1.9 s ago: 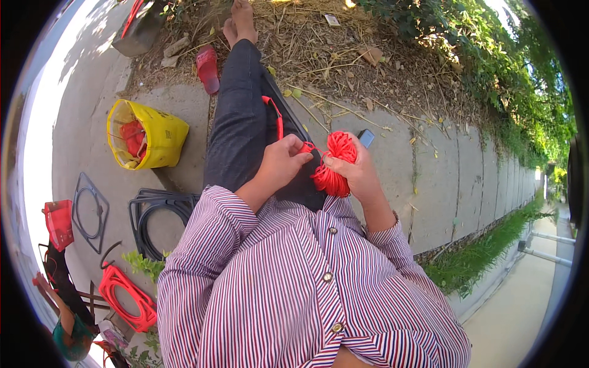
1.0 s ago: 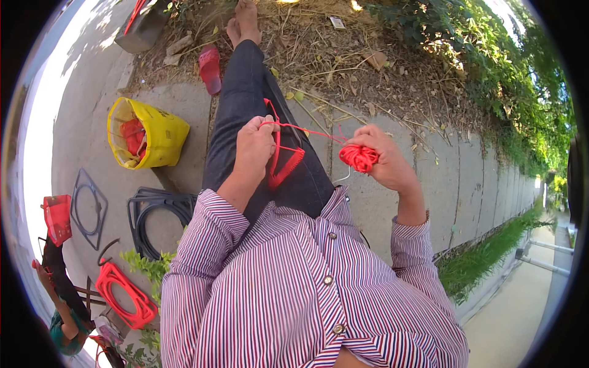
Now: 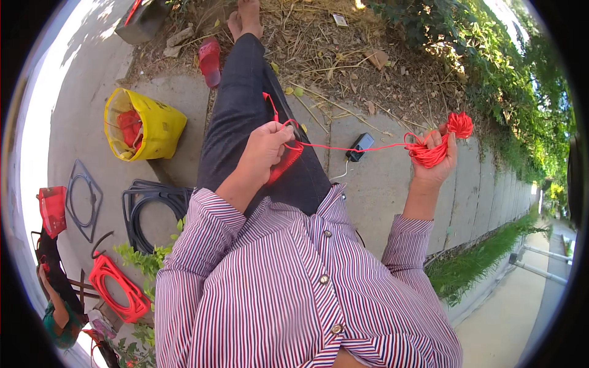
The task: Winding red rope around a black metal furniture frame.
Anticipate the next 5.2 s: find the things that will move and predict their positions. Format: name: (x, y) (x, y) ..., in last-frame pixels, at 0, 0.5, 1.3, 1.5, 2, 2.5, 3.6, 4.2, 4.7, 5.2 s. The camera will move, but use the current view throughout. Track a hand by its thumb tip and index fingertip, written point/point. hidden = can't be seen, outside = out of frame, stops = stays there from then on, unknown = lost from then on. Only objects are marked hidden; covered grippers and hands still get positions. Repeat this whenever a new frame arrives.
bundle of red rope: (440, 143) (339, 130) (334, 180) (303, 147) (259, 114) (257, 136) (360, 154) (361, 177) (285, 141) (446, 138)
black metal frame partly wrapped in red rope: (284, 124) (283, 125) (287, 120) (287, 120) (287, 120) (287, 120) (288, 130) (282, 111) (288, 122) (288, 124)
left hand: (290, 128)/(289, 135) (290, 128)/(294, 137) (321, 169)/(324, 154) (314, 154)/(319, 132) (258, 118)/(270, 96) (277, 147)/(282, 128) (310, 166)/(280, 122) (310, 136)/(304, 123) (275, 116)/(272, 128) (291, 130)/(294, 148)
right hand: (446, 133)/(436, 124) (332, 132)/(327, 129) (351, 166)/(328, 173) (334, 150)/(309, 158) (340, 121)/(325, 120) (293, 155)/(297, 137) (346, 155)/(350, 146) (358, 188)/(351, 161) (308, 154)/(311, 132) (460, 132)/(450, 125)

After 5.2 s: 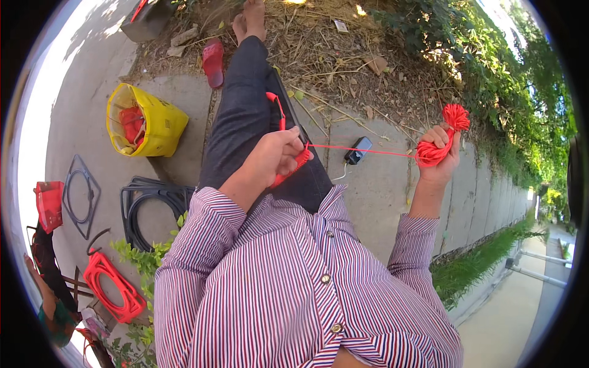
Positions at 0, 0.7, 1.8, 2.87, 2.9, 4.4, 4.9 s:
bundle of red rope: (443, 138) (330, 169) (295, 144) (346, 160) (345, 162) (302, 143) (377, 140)
left hand: (293, 129)/(296, 146) (287, 122)/(293, 143) (288, 149)/(289, 136) (308, 161)/(287, 123) (309, 162)/(287, 123) (285, 126)/(289, 132) (299, 145)/(298, 142)
right hand: (457, 132)/(447, 126) (327, 170)/(328, 168) (306, 157)/(305, 138) (332, 152)/(336, 142) (328, 157)/(332, 146) (307, 157)/(314, 130) (382, 129)/(375, 124)

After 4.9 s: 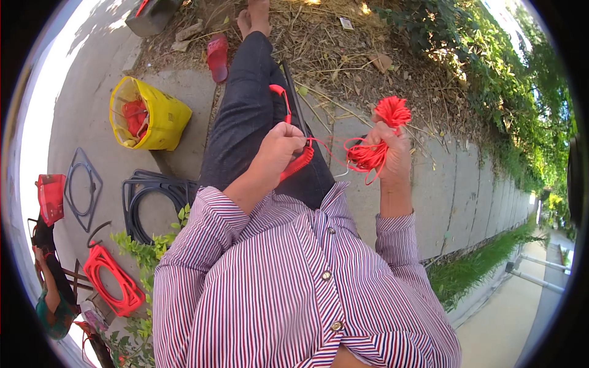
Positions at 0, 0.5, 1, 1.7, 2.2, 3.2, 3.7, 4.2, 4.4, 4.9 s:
bundle of red rope: (380, 136) (366, 139) (370, 158) (344, 164) (347, 172) (218, 85) (290, 140) (364, 140) (435, 167) (327, 140)
black metal frame partly wrapped in red rope: (295, 118) (296, 119) (296, 120) (297, 120) (296, 120) (298, 121) (298, 121) (294, 122) (298, 115) (302, 94)
left hand: (302, 139)/(301, 136) (304, 147)/(312, 143) (302, 145)/(312, 142) (303, 145)/(313, 142) (301, 147)/(310, 141) (214, 73)/(231, 67) (284, 142)/(282, 137) (301, 148)/(280, 117) (315, 166)/(287, 117) (308, 146)/(291, 95)
right hand: (386, 125)/(378, 120) (353, 132)/(352, 133) (355, 158)/(357, 155) (330, 162)/(329, 157) (349, 156)/(349, 168) (342, 171)/(321, 155) (304, 161)/(306, 135) (382, 148)/(384, 140) (455, 160)/(453, 153) (320, 134)/(321, 129)

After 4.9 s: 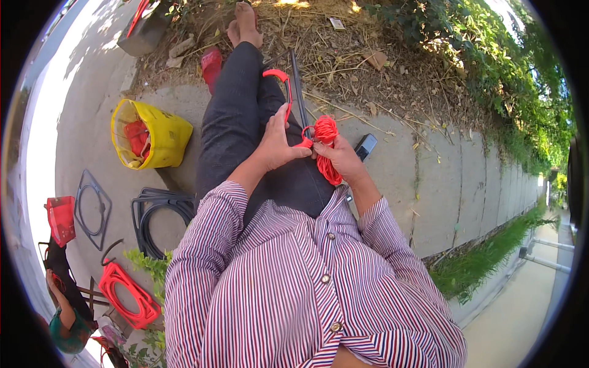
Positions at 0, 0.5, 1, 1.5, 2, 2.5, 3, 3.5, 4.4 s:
bundle of red rope: (326, 147) (331, 177) (326, 136) (308, 129) (366, 130) (347, 149) (351, 154) (274, 121) (418, 173)
left hand: (308, 155)/(286, 105) (310, 153)/(283, 108) (293, 113)/(289, 118) (294, 105)/(297, 119) (301, 127)/(298, 134) (297, 135)/(295, 133) (314, 149)/(309, 137) (273, 112)/(281, 101) (297, 135)/(285, 110)
right hand: (319, 141)/(319, 136) (318, 187)/(320, 174) (333, 143)/(330, 131) (314, 140)/(320, 113) (372, 126)/(367, 130) (343, 150)/(340, 145) (359, 141)/(342, 146) (325, 126)/(317, 121) (437, 174)/(435, 154)

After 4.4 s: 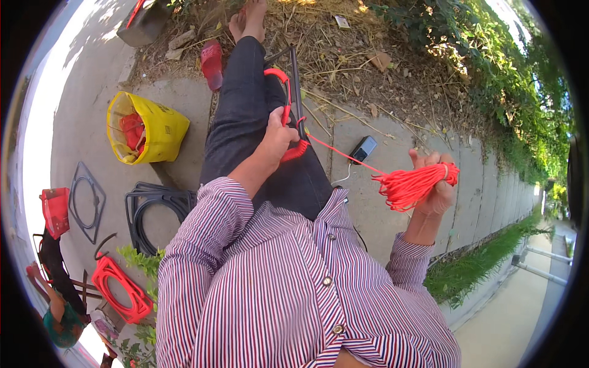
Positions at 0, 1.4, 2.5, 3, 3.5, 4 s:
bundle of red rope: (419, 182) (321, 139) (466, 189) (331, 161) (301, 129) (352, 120)
left hand: (296, 136)/(285, 109) (286, 117)/(286, 124) (296, 129)/(295, 134) (335, 167)/(341, 145) (289, 132)/(292, 120) (297, 132)/(287, 110)
right hand: (438, 184)/(437, 164) (330, 142)/(326, 132) (476, 183)/(464, 179) (341, 166)/(309, 175) (302, 138)/(301, 124) (374, 125)/(366, 111)

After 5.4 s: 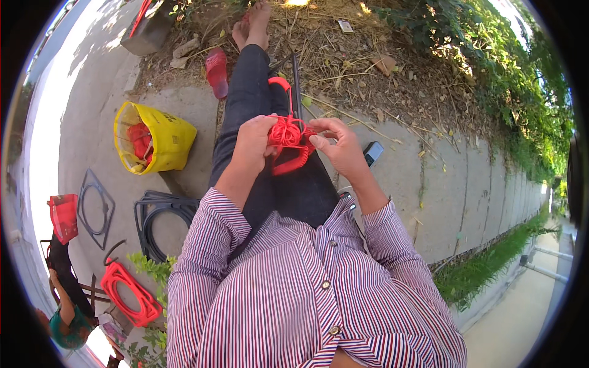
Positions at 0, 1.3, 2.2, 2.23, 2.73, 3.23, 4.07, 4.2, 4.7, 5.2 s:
bundle of red rope: (287, 133) (338, 173) (325, 132) (330, 130) (354, 232) (344, 146) (317, 132) (351, 113) (479, 195) (396, 172)
left hand: (278, 116)/(282, 125) (338, 175)/(340, 147) (299, 138)/(290, 115) (301, 138)/(291, 117) (301, 138)/(291, 117) (291, 122)/(291, 126) (284, 120)/(283, 130) (286, 126)/(285, 135) (296, 131)/(303, 141) (310, 159)/(305, 152)
right hand: (312, 140)/(310, 124) (347, 158)/(322, 161) (328, 135)/(330, 122) (335, 130)/(335, 118) (404, 245)/(382, 201) (352, 163)/(349, 146) (312, 140)/(314, 120) (364, 114)/(355, 105) (494, 190)/(479, 176) (412, 161)/(397, 156)

